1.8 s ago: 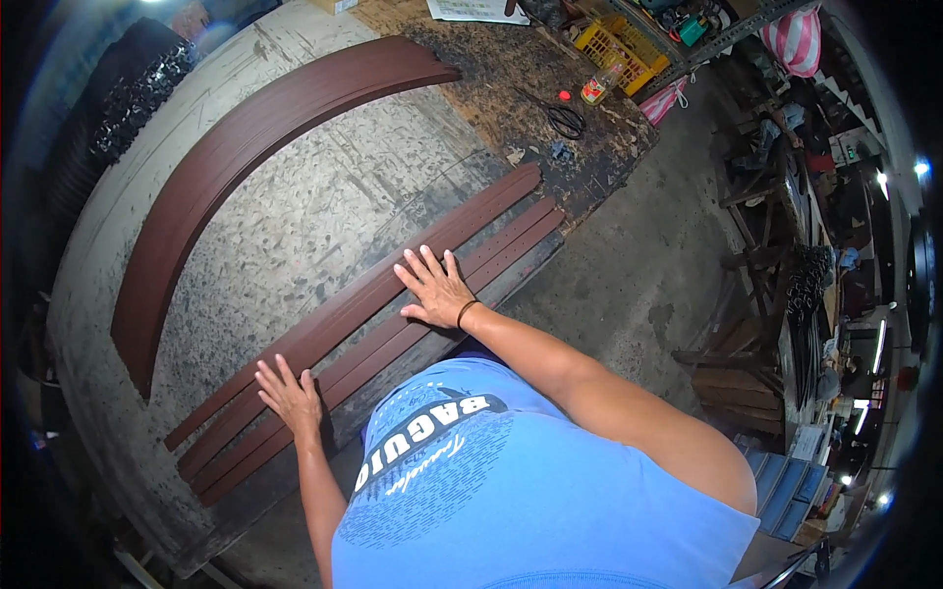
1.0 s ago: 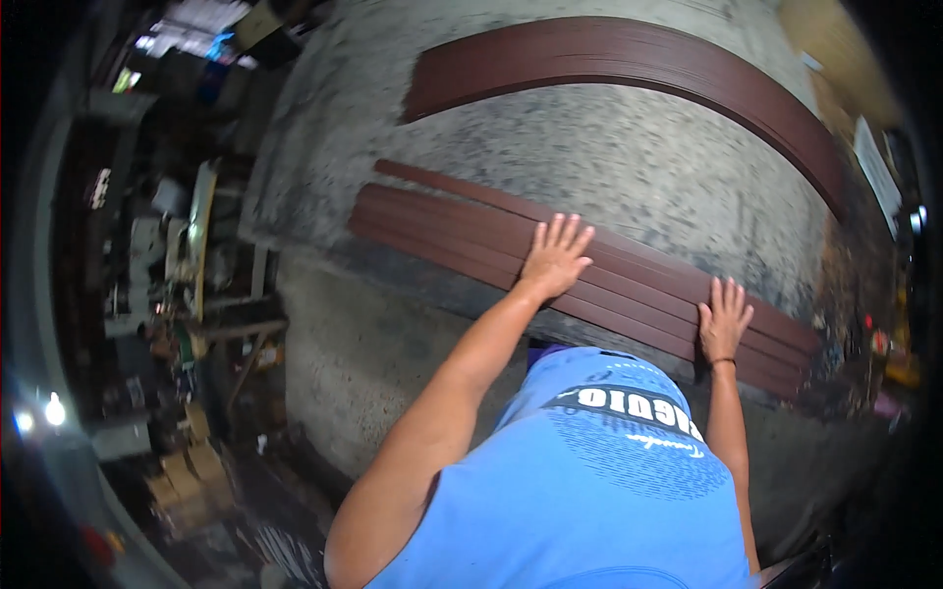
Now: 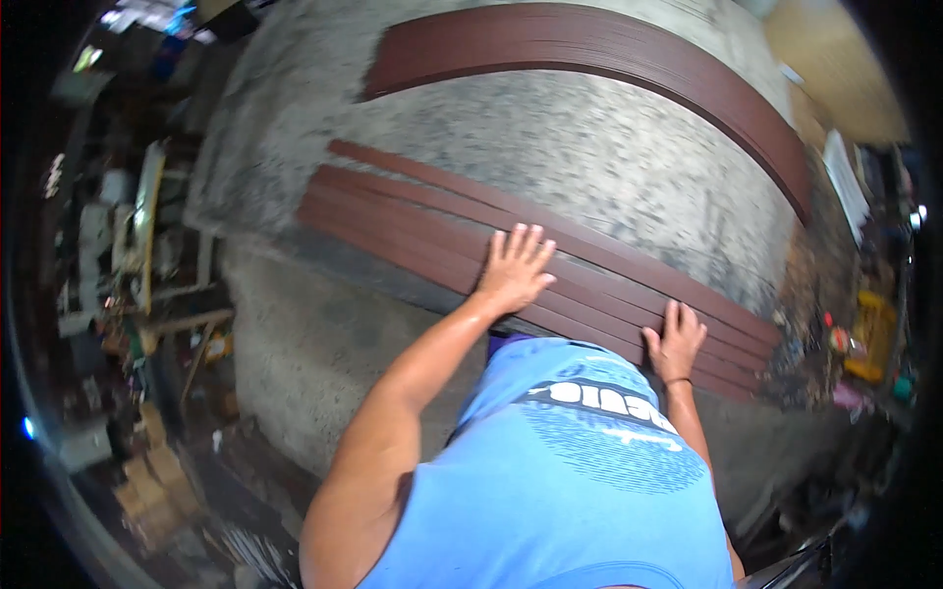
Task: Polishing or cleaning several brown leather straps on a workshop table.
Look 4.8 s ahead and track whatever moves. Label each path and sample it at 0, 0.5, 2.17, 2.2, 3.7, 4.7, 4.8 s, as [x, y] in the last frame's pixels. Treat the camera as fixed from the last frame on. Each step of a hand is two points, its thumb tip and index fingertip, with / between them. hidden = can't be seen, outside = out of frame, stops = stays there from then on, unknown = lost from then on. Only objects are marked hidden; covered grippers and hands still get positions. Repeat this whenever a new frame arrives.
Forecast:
brown leather strap: [551, 302] [551, 302] [551, 308] [543, 305] [566, 314] stops
brown leather strap: [557, 286] [568, 300] [555, 292] [548, 288] [572, 297] stops
brown leather strap: [561, 271] [576, 284] [563, 275] [554, 271] [579, 281] stops
brown leather strap: [564, 261] [584, 269] [571, 259] [561, 254] [585, 264] stops
brown leather strap: [569, 239] [593, 252] [578, 244] [567, 239] [591, 248] stops
left hand: [550, 275]/[551, 240] [532, 251]/[542, 227] [505, 308]/[507, 252] [506, 310]/[508, 254] [551, 245]/[540, 200] [551, 251]/[542, 208] [552, 258]/[544, 214]
right hand: [650, 330]/[674, 303] [648, 316]/[675, 295] [630, 341]/[657, 319] [631, 344]/[658, 320] [613, 254]/[643, 228] [631, 289]/[642, 268] [654, 302]/[670, 284]

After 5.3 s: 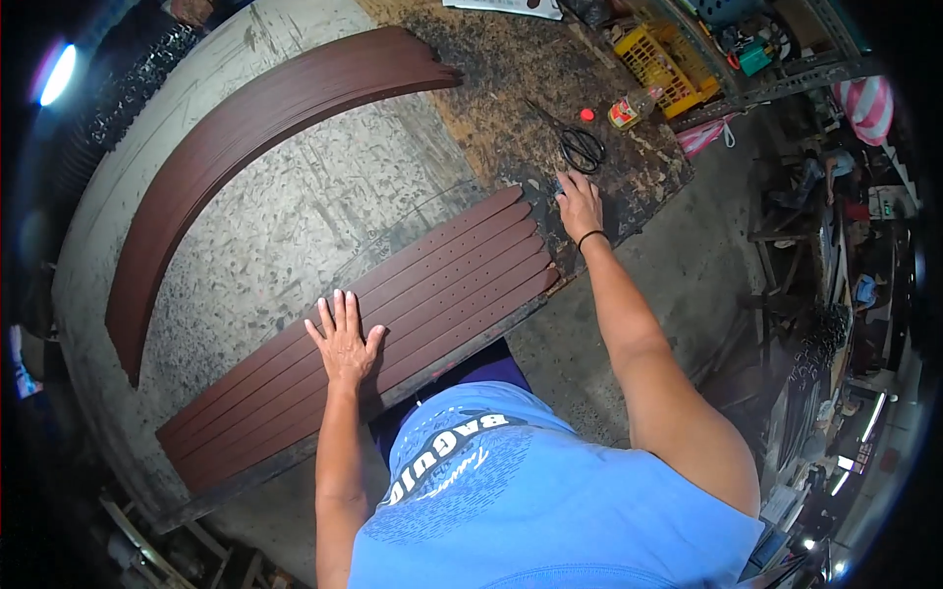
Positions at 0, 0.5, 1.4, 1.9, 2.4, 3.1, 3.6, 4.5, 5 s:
small blue-grey cloth: [560, 187] [487, 212] [526, 189] [430, 268] [419, 317] [542, 269] [543, 267] [391, 298] [207, 464]
left hand: [378, 327]/[346, 295] [346, 344]/[310, 316] [338, 345]/[312, 317] [333, 344]/[308, 317] [369, 411]/[332, 354] [374, 402]/[339, 350] [369, 399]/[335, 348] [251, 502]/[238, 504] [318, 542]/[321, 541]
right hand: [563, 193]/[562, 176] [458, 239]/[466, 213] [472, 223]/[499, 193] [407, 300]/[426, 257] [401, 346]/[415, 300] [493, 284]/[519, 258] [504, 284]/[531, 259] [384, 324]/[382, 291] [234, 484]/[208, 468]

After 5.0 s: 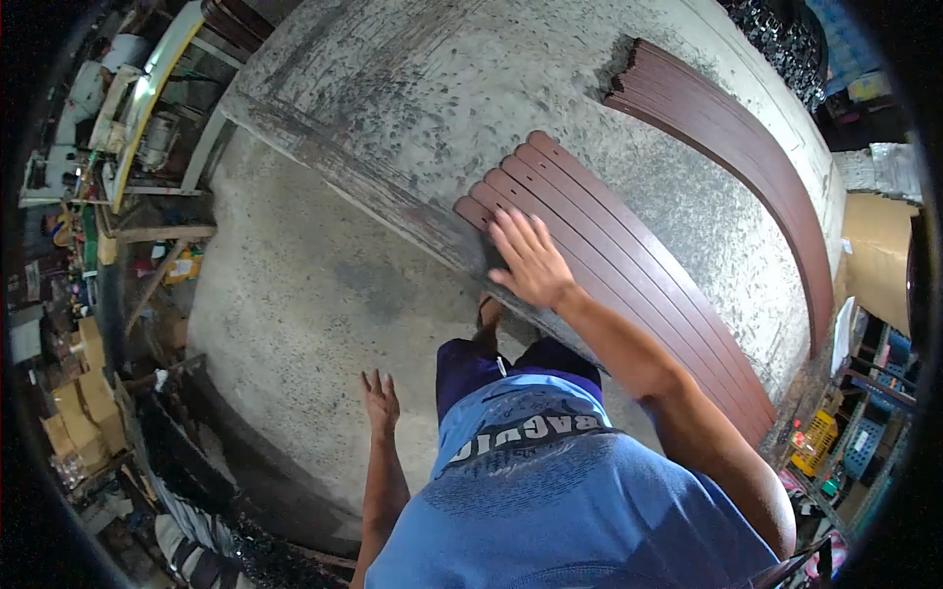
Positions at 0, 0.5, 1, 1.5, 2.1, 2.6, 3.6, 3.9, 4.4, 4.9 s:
small blue-grey cloth: [508, 224] [541, 169] [693, 331] [690, 402] [713, 419] [742, 417] [696, 366] [735, 416] [744, 448] [724, 473]
brown leather strap: [604, 327] [604, 327] [604, 327] [604, 327] [604, 327] [604, 327] [604, 327] [604, 327] [604, 327] [679, 377]
brown leather strap: [614, 311] [614, 311] [614, 311] [614, 311] [614, 311] [614, 311] [614, 311] [614, 311] [614, 311] [673, 343]
brown leather strap: [626, 296] [626, 296] [626, 296] [626, 296] [626, 296] [626, 296] [626, 296] [626, 296] [626, 296] [698, 342]
brown leather strap: [638, 283] [638, 283] [638, 283] [638, 283] [638, 283] [638, 283] [638, 283] [638, 283] [638, 283] [707, 332]
brown leather strap: [648, 269] [648, 269] [648, 269] [648, 269] [648, 269] [648, 269] [648, 269] [648, 269] [648, 269] [714, 321]
brown leather strap: [659, 258] [659, 258] [659, 258] [659, 258] [659, 258] [659, 258] [659, 258] [659, 258] [659, 258] [722, 311]
left hand: [388, 375]/[375, 369] [447, 237]/[434, 208] [539, 193]/[535, 155] [530, 181]/[532, 148] [621, 301]/[637, 271] [643, 304]/[659, 279] [635, 301]/[649, 278] [651, 362]/[674, 338] [673, 404]/[693, 391] [698, 388]/[700, 381]
right hand: [498, 276]/[503, 226] [512, 211]/[538, 171] [662, 307]/[684, 317] [676, 381]/[693, 392] [706, 392]/[717, 405] [727, 403]/[741, 407] [675, 381]/[699, 363] [722, 411]/[733, 413] [739, 449]/[747, 442] [724, 473]/[727, 471]

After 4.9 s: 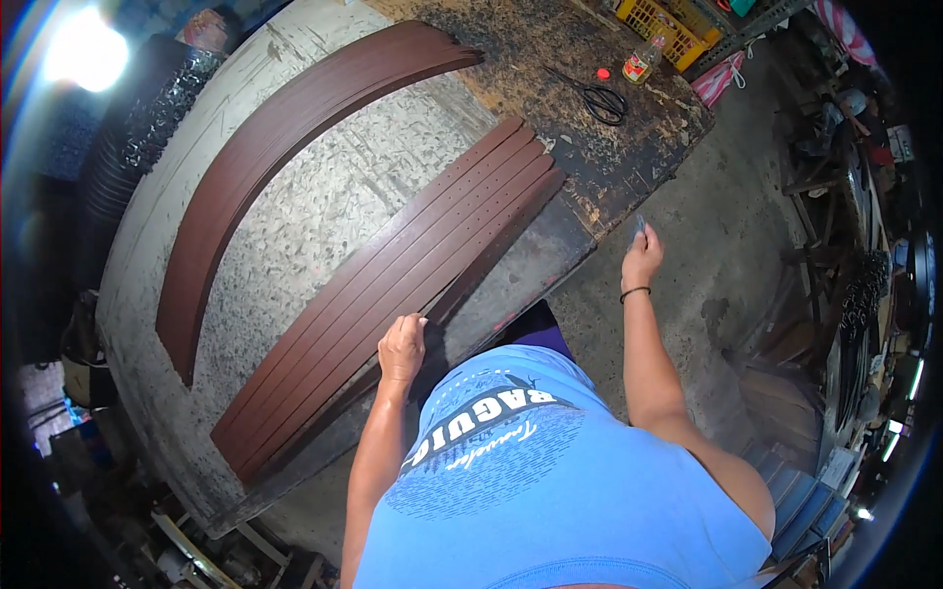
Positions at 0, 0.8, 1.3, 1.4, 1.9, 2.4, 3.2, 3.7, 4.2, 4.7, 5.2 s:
small blue-grey cloth: [641, 228] [646, 277] [648, 276] [650, 275] [651, 280] [654, 278] [656, 279] [658, 227] [605, 181] [574, 227] [512, 221]
brown leather strap: [432, 321] [432, 343] stops
brown leather strap: [402, 311] [428, 306] [414, 326] stops
brown leather strap: [389, 297] [397, 288] [405, 276] [412, 298] [399, 317] stops
brown leather strap: [377, 286] [387, 272] [387, 272] [387, 272] [395, 277] [384, 308] stops
brown leather strap: [365, 275] [374, 259] [374, 259] [374, 259] [374, 259] [365, 265] [368, 299] stops
brown leather strap: [354, 265] [364, 248] [364, 248] [364, 248] [364, 248] [359, 255] [366, 274] [335, 308] [385, 267] stops
left hand: [425, 324]/[418, 320] [408, 318]/[406, 312] [388, 300]/[389, 293] [395, 304]/[395, 297] [378, 287]/[372, 288] [359, 278]/[356, 272] [362, 275]/[358, 268] [313, 349]/[288, 337] [370, 362]/[332, 338] [385, 378]/[345, 341] [429, 310]/[387, 262]
right hand: [639, 230]/[642, 220] [652, 270]/[651, 262] [656, 267]/[655, 259] [656, 267]/[655, 260] [658, 273]/[657, 265] [660, 270]/[659, 262] [663, 272]/[662, 263] [662, 208]/[656, 210] [590, 181]/[591, 172] [570, 206]/[570, 202] [516, 210]/[510, 204]

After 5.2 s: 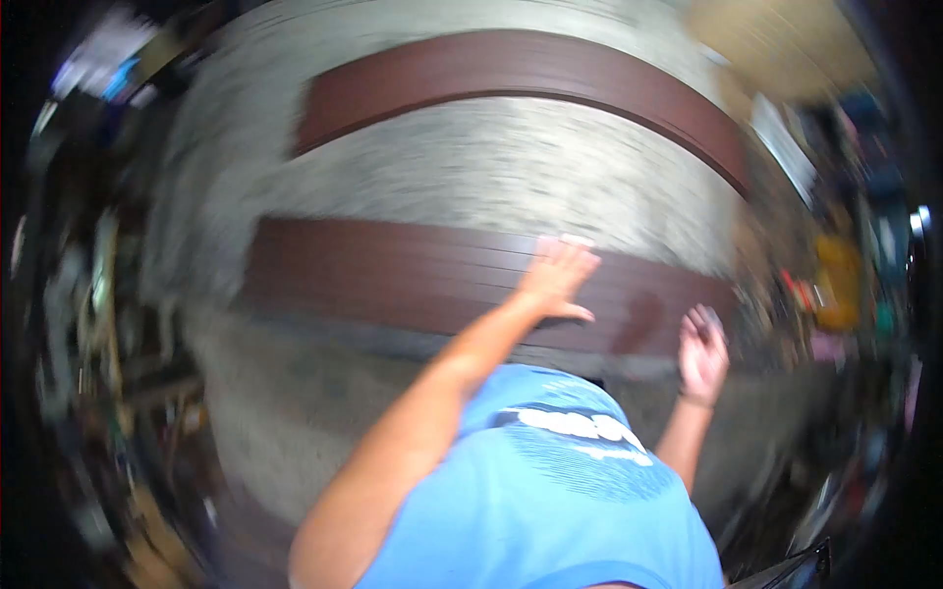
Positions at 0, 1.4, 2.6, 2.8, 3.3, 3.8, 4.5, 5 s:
small blue-grey cloth: [703, 322] [660, 285] [678, 312] [690, 312] [658, 319] [709, 335] [642, 336] [682, 358]
left hand: [586, 319]/[591, 257] [551, 324]/[558, 263] [549, 319]/[556, 259] [551, 318]/[559, 258] [550, 316]/[558, 256] [548, 315]/[558, 254] [554, 319]/[564, 262] unknown
right hand: [713, 319]/[711, 312] [651, 287]/[680, 278] [649, 308]/[680, 300] [667, 305]/[693, 305] [642, 321]/[672, 313] [670, 326]/[696, 324] [617, 340]/[650, 330] [650, 350]/[677, 345]

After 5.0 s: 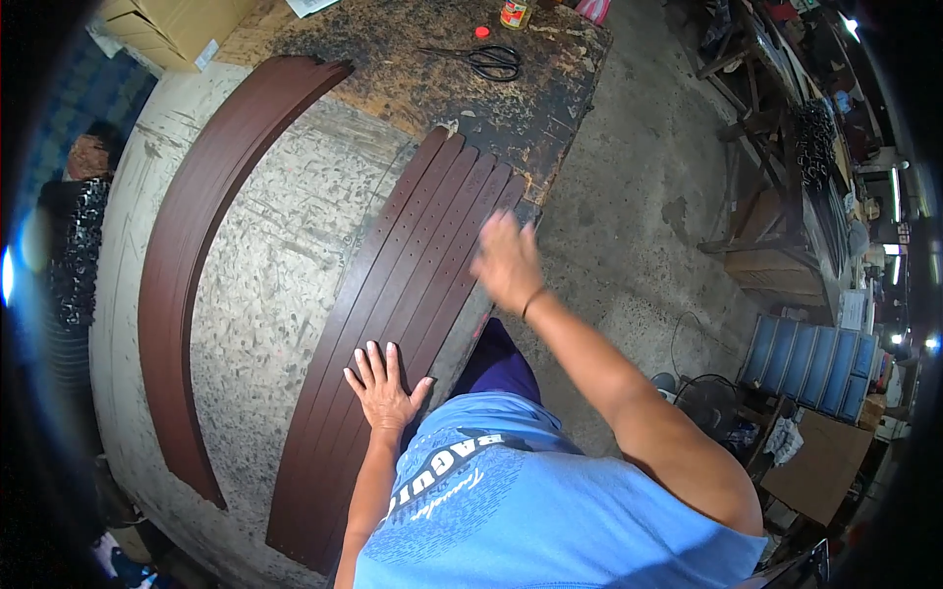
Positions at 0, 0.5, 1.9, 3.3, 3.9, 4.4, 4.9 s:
small blue-grey cloth: [501, 228] [507, 198] hidden [363, 284] [374, 287] [391, 247] [408, 258]
right hand: [471, 271]/[483, 228] [481, 233]/[494, 195] [341, 367]/[311, 344] [351, 320]/[349, 272] [355, 318]/[363, 281] [366, 278]/[377, 241] [383, 288]/[393, 250]

